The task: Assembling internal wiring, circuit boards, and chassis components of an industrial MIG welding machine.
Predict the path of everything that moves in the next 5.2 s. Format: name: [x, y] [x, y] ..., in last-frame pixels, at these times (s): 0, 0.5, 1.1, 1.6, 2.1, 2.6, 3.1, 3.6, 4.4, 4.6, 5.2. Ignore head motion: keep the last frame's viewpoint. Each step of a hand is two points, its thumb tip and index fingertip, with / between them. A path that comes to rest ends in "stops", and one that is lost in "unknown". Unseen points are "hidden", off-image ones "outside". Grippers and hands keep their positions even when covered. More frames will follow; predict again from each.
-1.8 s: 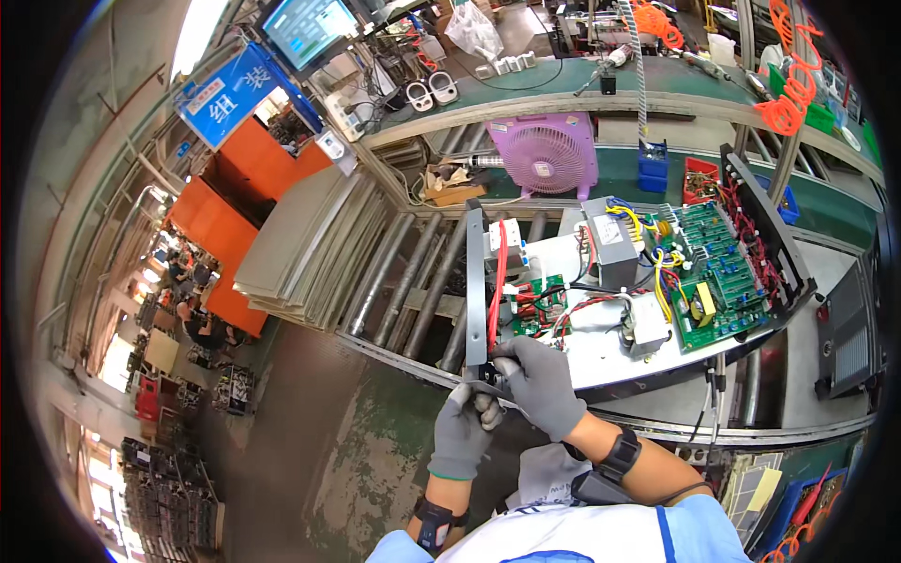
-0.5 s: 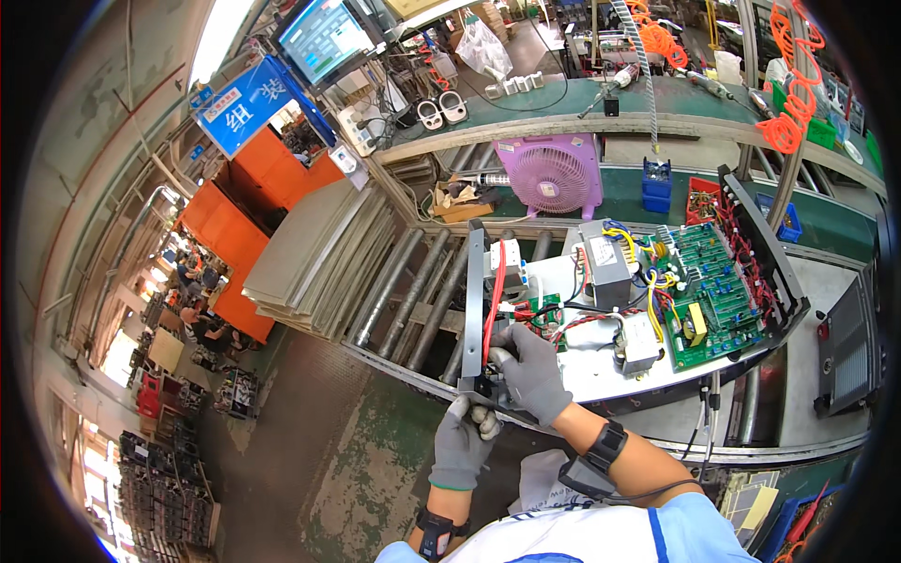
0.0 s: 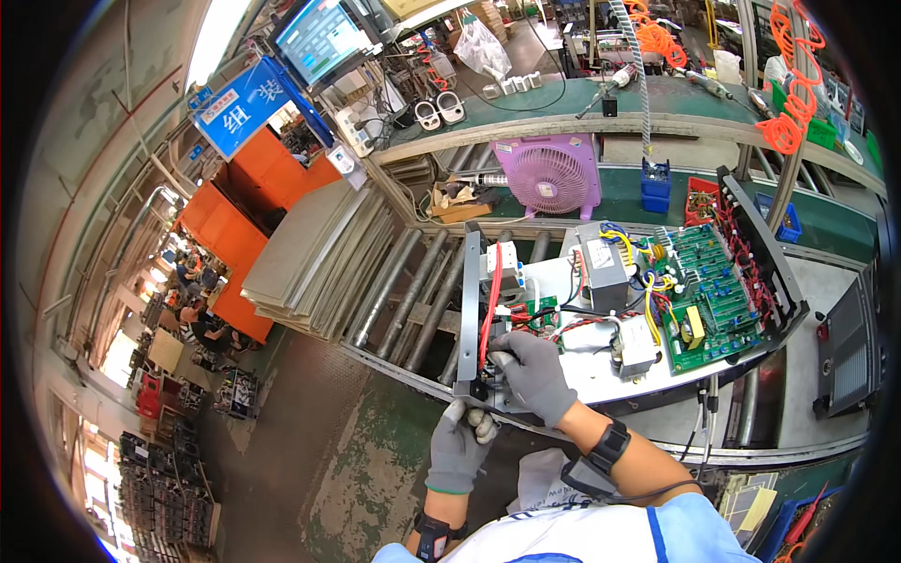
handful of small metal nuts: hidden hidden [507, 432] [515, 437] [492, 446] [494, 444] hidden hidden hidden hidden hidden
left hand: [454, 401]/[468, 400] [456, 401]/[469, 405] [463, 414]/[518, 402] [490, 422]/[521, 409] [480, 434]/[489, 422] [480, 429]/[493, 420] [484, 422]/[495, 415] [485, 416]/[495, 407] [496, 405]/[513, 389] [500, 401]/[512, 392] [486, 404]/[498, 400]
right hand: [498, 352]/[497, 344] [491, 352]/[495, 341] [531, 423]/[524, 411] [527, 421]/[524, 412] [503, 375]/[501, 364] [502, 378]/[504, 368] [501, 371]/[501, 362] [504, 378]/[502, 371] [512, 371]/[513, 363] stops

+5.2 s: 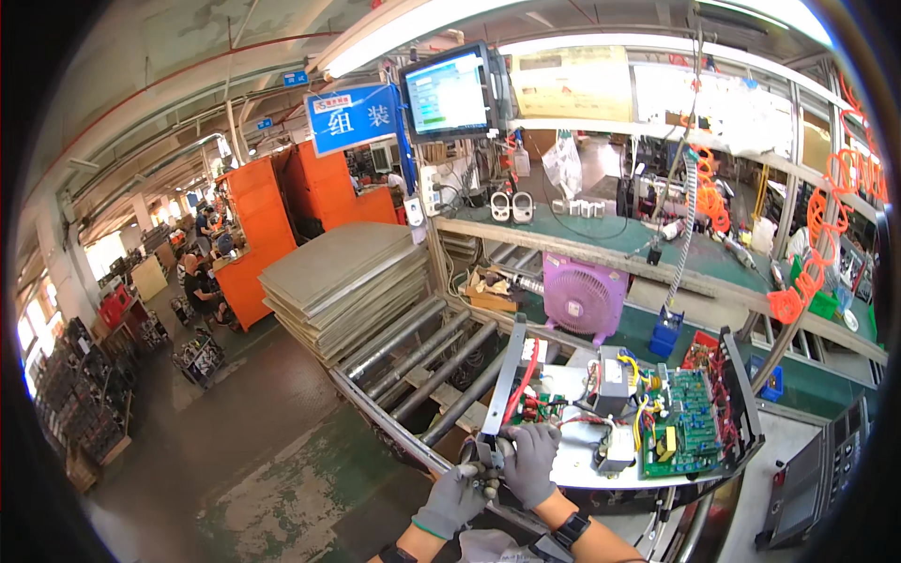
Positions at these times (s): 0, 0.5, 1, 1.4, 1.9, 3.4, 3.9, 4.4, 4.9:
left hand: [471, 467]/[483, 466] [468, 467]/[478, 466] [469, 469]/[478, 470] [471, 469]/[480, 468] [469, 469]/[482, 467] [462, 467]/[512, 464] [478, 467]/[514, 473] [481, 492]/[496, 475] [469, 486]/[487, 479]
right hand: [505, 440]/[509, 435] [501, 443]/[507, 435] [503, 444]/[505, 434] [501, 443]/[504, 436] [504, 444]/[509, 437] [509, 494]/[506, 485] [510, 502]/[511, 492] [510, 444]/[512, 431] [502, 440]/[506, 429]

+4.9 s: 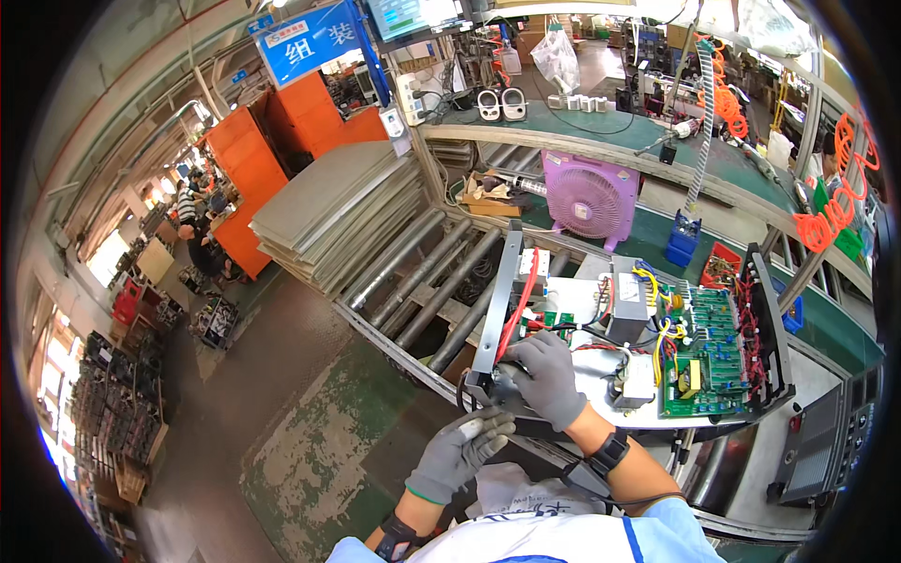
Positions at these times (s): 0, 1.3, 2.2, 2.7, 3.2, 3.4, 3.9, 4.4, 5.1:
left hand: [474, 423]/[494, 413] [470, 417]/[490, 406] [489, 400]/[513, 407] [504, 402]/[519, 403] [476, 351]/[445, 308] [480, 342]/[457, 303] [513, 337]/[479, 302] [522, 323]/[487, 289] [519, 338]/[499, 308]
right hand: [505, 371]/[508, 358] [501, 359]/[503, 350] [529, 391]/[525, 376] [524, 401]/[527, 396] [507, 354]/[512, 343] [508, 350]/[512, 339] [525, 351]/[527, 339] [534, 331]/[536, 326] [533, 351]/[534, 340]

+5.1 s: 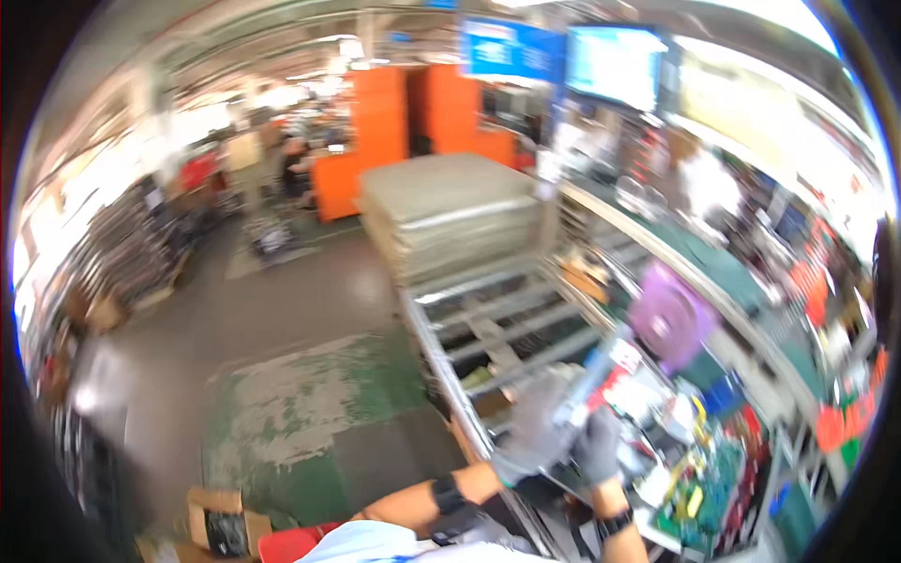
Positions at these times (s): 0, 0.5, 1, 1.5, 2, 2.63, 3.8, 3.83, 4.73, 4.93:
silver pneumatic screwdriver: [837, 393] [837, 393] [837, 393] [829, 395] [830, 418] [679, 456] [631, 456] [632, 456] [624, 461] [616, 465]
left hand: [588, 411]/[585, 380] [566, 407]/[561, 373] [546, 408]/[545, 368] [522, 415]/[512, 386] [547, 416]/[544, 376] [543, 438]/[509, 383] [549, 421]/[528, 387] [551, 422]/[529, 388] [567, 451]/[537, 391] [565, 464]/[537, 391]
right hand: [577, 426]/[582, 417] [584, 446]/[583, 427] [836, 417]/[839, 401] [822, 400]/[831, 397] [824, 431]/[821, 434] [689, 498]/[695, 431] [624, 487]/[623, 432] [625, 489]/[624, 434] [621, 492]/[621, 441] [618, 493]/[613, 445]

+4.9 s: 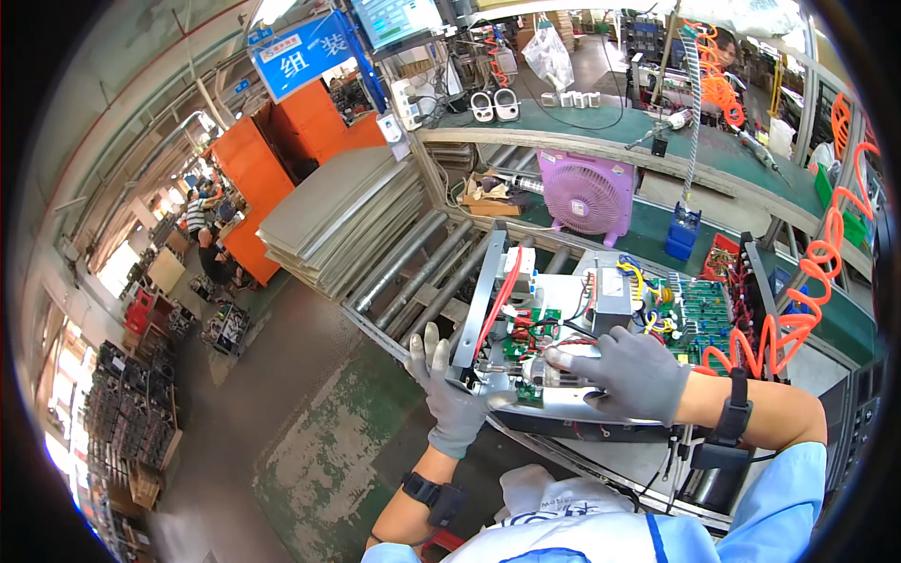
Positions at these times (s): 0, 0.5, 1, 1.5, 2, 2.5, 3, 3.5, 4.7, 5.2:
silver pneumatic screwdriver: [563, 374] [558, 387] [563, 383] [811, 206] [826, 202] [810, 196] [804, 187] stops
red glue squeeze bottle: hidden hidden hidden hidden hidden hidden outside outside outside [623, 435]
left hand: [518, 394]/[446, 341] [520, 402]/[446, 342] [497, 388]/[444, 334] [477, 359]/[476, 339] [506, 368]/[501, 359] [514, 371]/[509, 372] [482, 392]/[491, 361] [496, 377]/[501, 359] [528, 420]/[518, 333] [519, 463]/[499, 350]
right hand: [592, 398]/[553, 355] [585, 416]/[550, 366] [586, 415]/[556, 351] [818, 251]/[808, 206] [823, 185]/[815, 187] [802, 213]/[798, 185] unknown

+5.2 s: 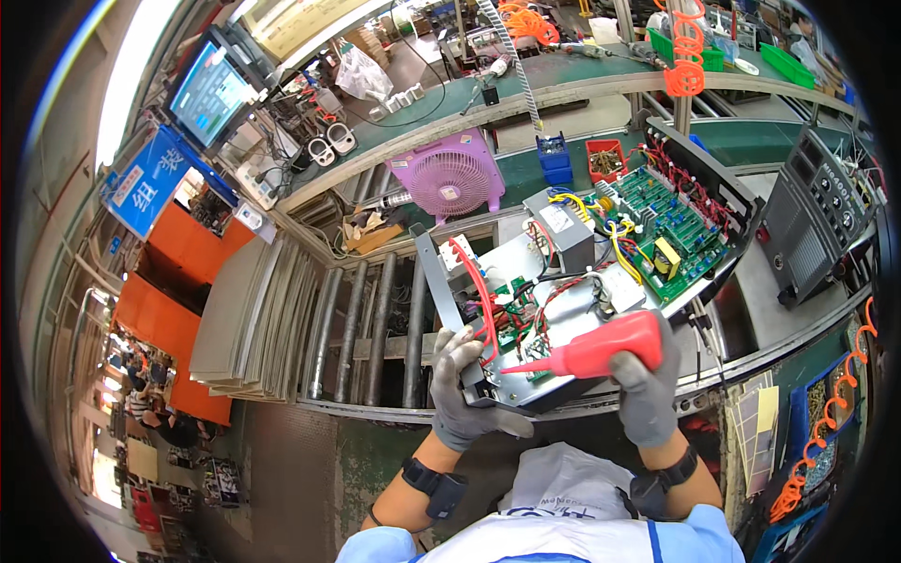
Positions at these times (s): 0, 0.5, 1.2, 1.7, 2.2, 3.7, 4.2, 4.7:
red glue squeeze bottle: [605, 348] [564, 346] [566, 340] [564, 343] [582, 417] [533, 436] [527, 439] [618, 404]
left hand: [534, 438]/[440, 349] [536, 440]/[446, 352] [529, 439]/[434, 349] [522, 452]/[454, 365] [495, 428]/[499, 340] [478, 419]/[494, 325] [474, 412]/[487, 323] [515, 392]/[491, 344]
right hand: [616, 357]/[623, 325] [542, 361]/[569, 334] [535, 361]/[565, 326] [538, 365]/[568, 330] [569, 445]/[614, 400] [553, 452]/[577, 415] [549, 450]/[562, 418] [619, 416]/[656, 389]

